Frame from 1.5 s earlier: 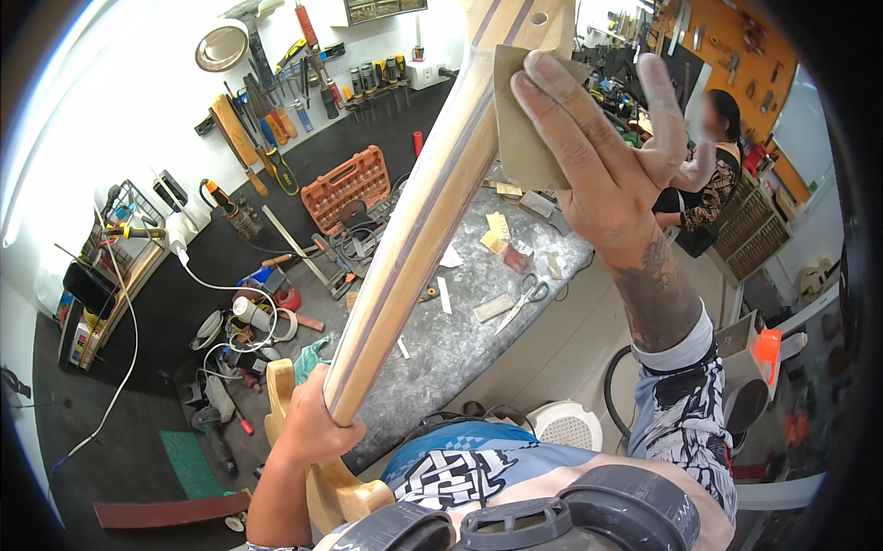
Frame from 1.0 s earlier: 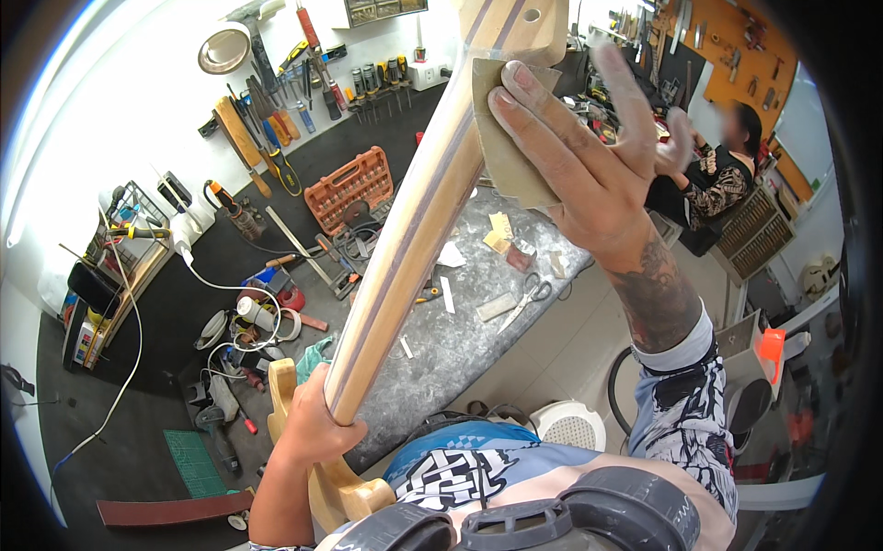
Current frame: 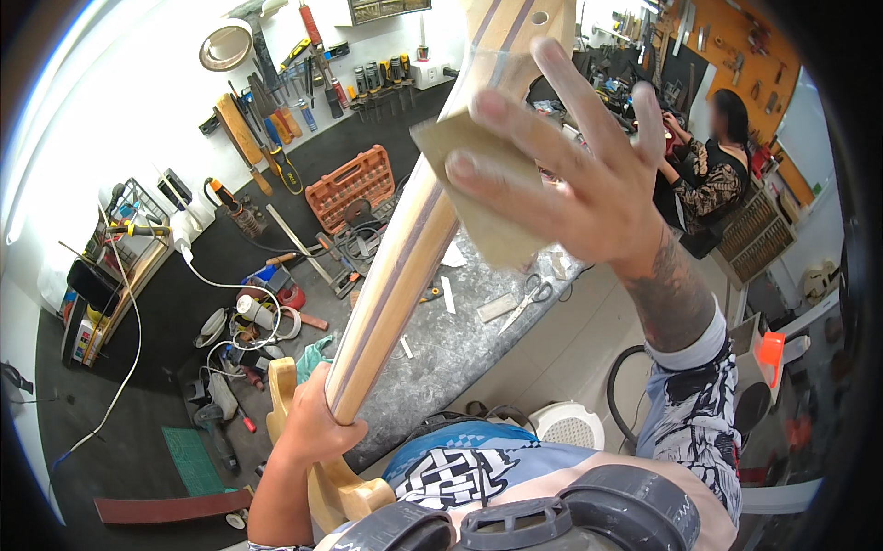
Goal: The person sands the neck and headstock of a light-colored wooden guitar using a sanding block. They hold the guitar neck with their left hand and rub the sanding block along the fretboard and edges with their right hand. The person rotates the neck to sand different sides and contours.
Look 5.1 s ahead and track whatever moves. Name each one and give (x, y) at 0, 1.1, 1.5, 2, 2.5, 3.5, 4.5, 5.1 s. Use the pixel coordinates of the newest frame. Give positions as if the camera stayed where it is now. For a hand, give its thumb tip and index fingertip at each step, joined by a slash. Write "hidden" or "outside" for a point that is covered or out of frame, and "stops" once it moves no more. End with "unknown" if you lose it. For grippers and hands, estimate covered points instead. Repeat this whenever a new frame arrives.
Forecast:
light wooden guitar: (406, 255) (422, 263) (420, 261) (419, 259) (421, 261) (418, 259) (417, 264) (427, 264)
olive sandpaper sheet: (487, 189) (521, 152) (520, 142) (528, 133) (509, 147) (529, 138) (480, 182) (504, 220)
right hand: (491, 185)/(458, 160) (521, 182)/(505, 129) (545, 138)/(515, 103) (551, 132)/(519, 94) (540, 139)/(506, 101) (544, 132)/(520, 97) (503, 151)/(472, 149) (513, 180)/(487, 205)

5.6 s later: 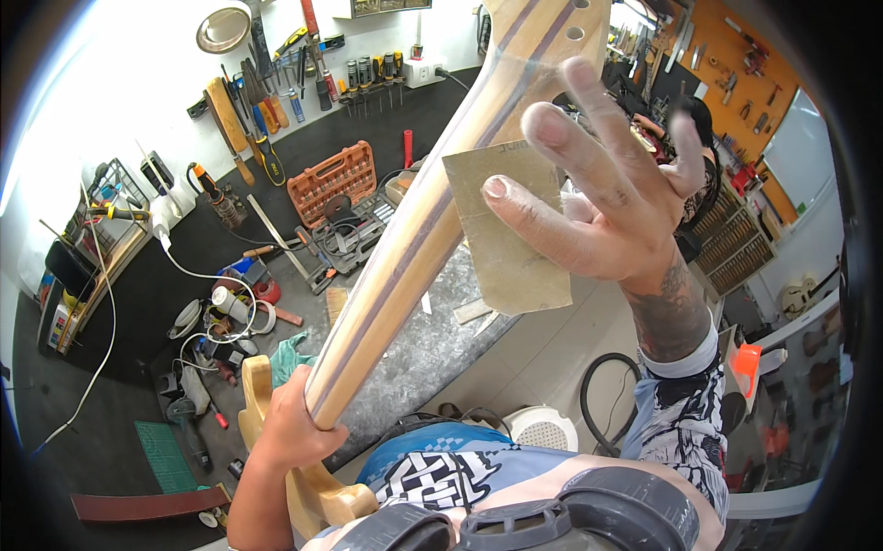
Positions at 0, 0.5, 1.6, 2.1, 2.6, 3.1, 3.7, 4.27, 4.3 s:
light wooden guitar: (404, 259) (400, 258) (405, 262) (407, 261) (442, 271) (452, 277) (453, 279) (459, 274) (459, 274)
olive sandpaper sheet: (509, 226) (498, 220) (527, 154) (501, 179) (507, 184) (533, 185) (519, 208) (532, 138) (532, 136)
left hand: (338, 423)/(325, 384) (337, 420)/(324, 382) (338, 424)/(327, 383) (340, 415)/(328, 378) (359, 409)/(344, 370) (364, 408)/(351, 369) stops
right hand: (522, 174)/(489, 191) (501, 200)/(473, 208) (542, 156)/(511, 125) (522, 176)/(501, 138) (552, 192)/(516, 150) (575, 193)/(535, 155) (569, 206)/(525, 164) (552, 165)/(528, 121) (549, 168)/(525, 125)

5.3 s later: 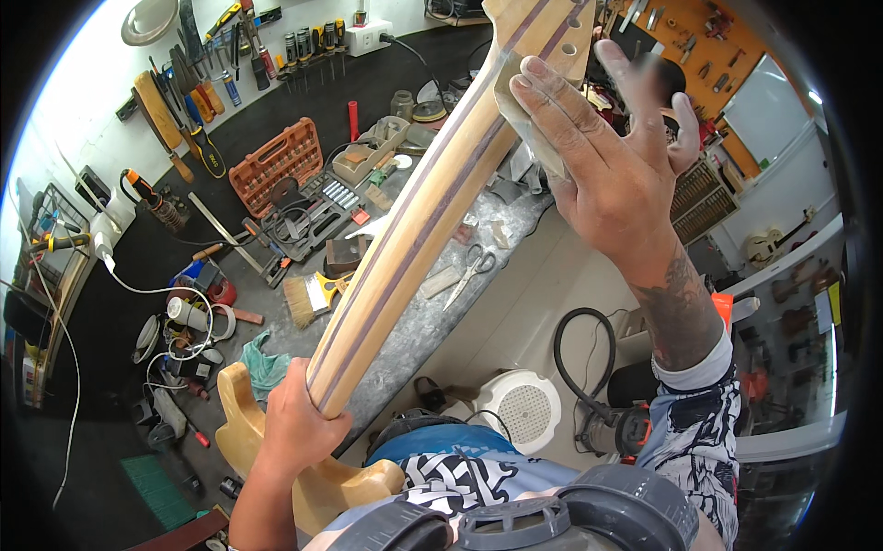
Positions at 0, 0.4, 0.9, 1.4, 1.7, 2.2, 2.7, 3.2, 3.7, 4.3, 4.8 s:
light wooden guitar: (406, 252) (394, 252) (368, 245) (353, 243) (338, 244) (328, 244) (331, 244) (327, 245) (337, 250) (350, 251) (353, 250)
olive sandpaper sheet: (527, 118) (504, 164) (629, 152) (511, 184) (549, 179) (475, 125) (476, 144) (467, 157) (492, 117) (502, 120) (513, 111)
left hand: (342, 409)/(319, 371) (338, 411)/(317, 374) (328, 413)/(306, 377) (322, 411)/(303, 373) (323, 413)/(301, 378) (321, 414)/(299, 381) (324, 412)/(301, 381) (322, 414)/(299, 383) (326, 416)/(303, 382) stops
right hand: (568, 145)/(517, 98) (538, 158)/(508, 112) (590, 134)/(607, 87) (518, 197)/(516, 156) (561, 182)/(550, 148) (489, 85)/(479, 93) (502, 94)/(469, 110) (498, 116)/(472, 123) (518, 87)/(523, 90) (513, 90)/(525, 86) (509, 88)/(535, 73)

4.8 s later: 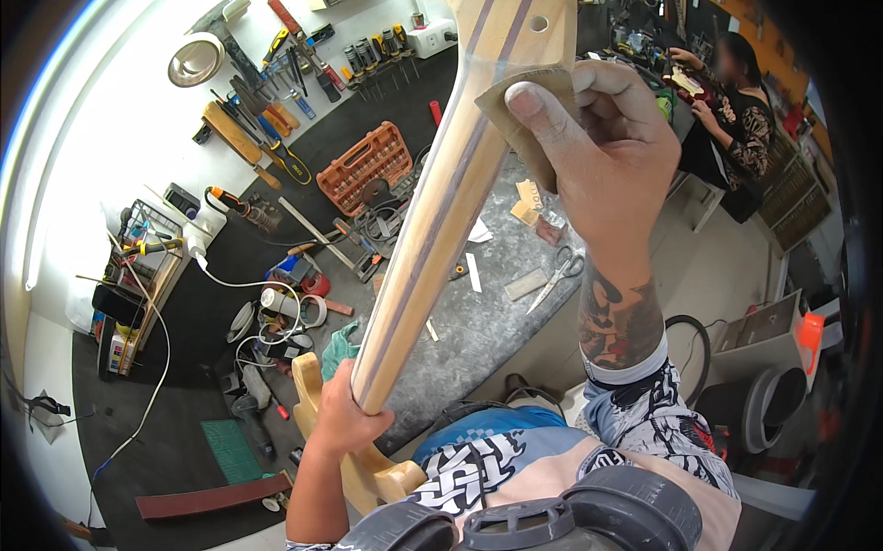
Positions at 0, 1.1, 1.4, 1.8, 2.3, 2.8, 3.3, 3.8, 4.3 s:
light wooden guitar: (424, 256) (426, 257) (429, 257) (435, 258) (444, 262) (434, 258) stops
olive sandpaper sheet: (530, 124) (590, 114) (561, 99) (621, 144) (637, 185) (507, 163) (504, 167) (523, 141) (527, 126)
right hand: (519, 99)/(550, 74) (565, 105)/(623, 85) (543, 91)/(587, 71) (625, 129)/(662, 122) (607, 181)/(620, 142) (513, 163)/(502, 128) (495, 165)/(481, 138) (516, 140)/(499, 99) (511, 126)/(496, 90)

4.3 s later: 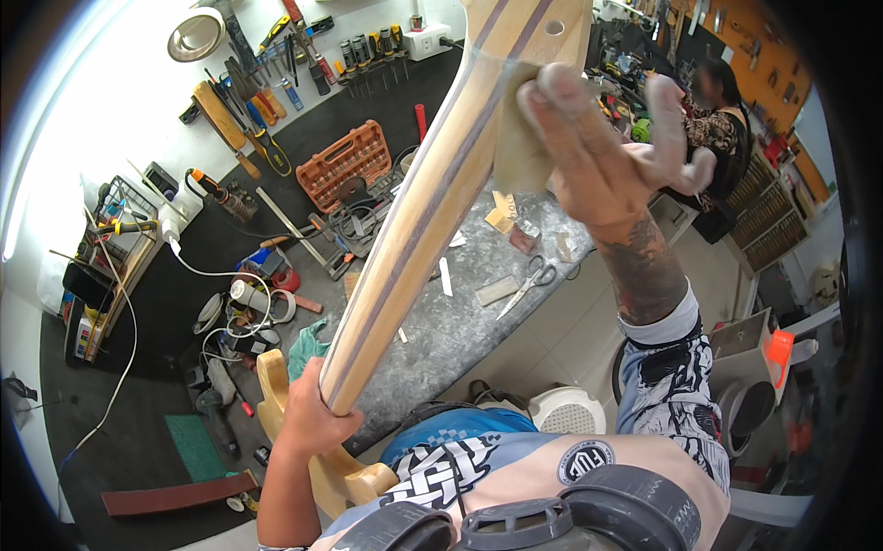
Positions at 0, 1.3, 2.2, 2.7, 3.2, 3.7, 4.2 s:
light wooden guitar: (408, 255) (430, 256) (435, 260) (434, 257) (432, 258) (394, 249) (355, 255)
olive sandpaper sheet: (527, 129) (521, 172) (516, 163) (536, 158) (595, 175) (478, 184) (483, 139)
right hand: (510, 128)/(502, 92) (516, 166)/(514, 123) (522, 162)/(520, 108) (570, 147)/(560, 97) (603, 161)/(601, 108) (478, 189)/(468, 162) (465, 128)/(459, 89)

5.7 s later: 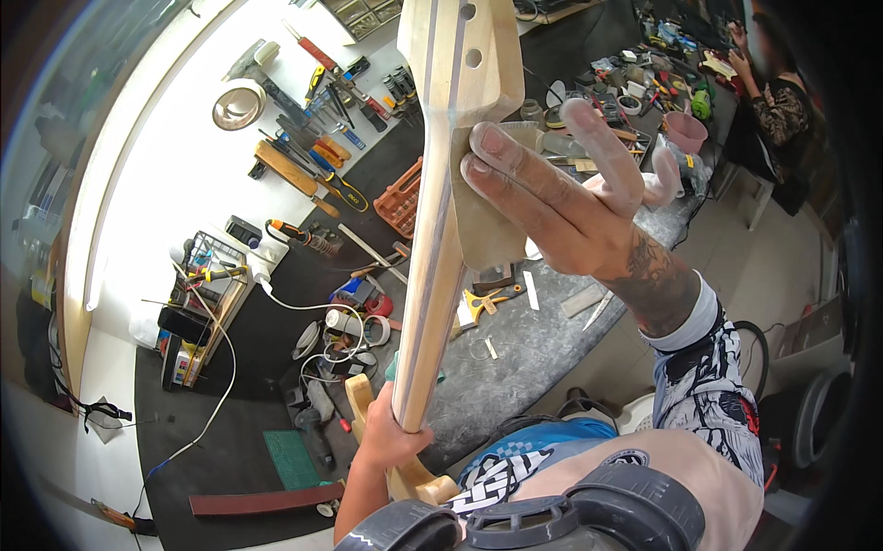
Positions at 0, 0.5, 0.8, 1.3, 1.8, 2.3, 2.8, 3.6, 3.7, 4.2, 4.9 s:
light wooden guitar: (433, 281) (441, 279) (452, 277) (466, 276) (468, 275) (473, 278) (468, 276) (463, 276) (459, 277) (468, 278) (469, 276)
olive sandpaper sheet: (491, 196) (513, 316) (532, 183) (521, 206) (521, 187) (555, 170) (527, 191) (504, 176) (504, 197) (512, 167) (508, 185)
right hand: (493, 188)/(470, 158) (499, 267)/(476, 256) (536, 196)/(515, 154) (524, 213)/(495, 181) (521, 209)/(506, 155) (553, 165)/(533, 134) (518, 198)/(493, 170) (495, 181)/(478, 147) (495, 193)/(477, 158) (498, 176)/(482, 142) (503, 180)/(488, 145)

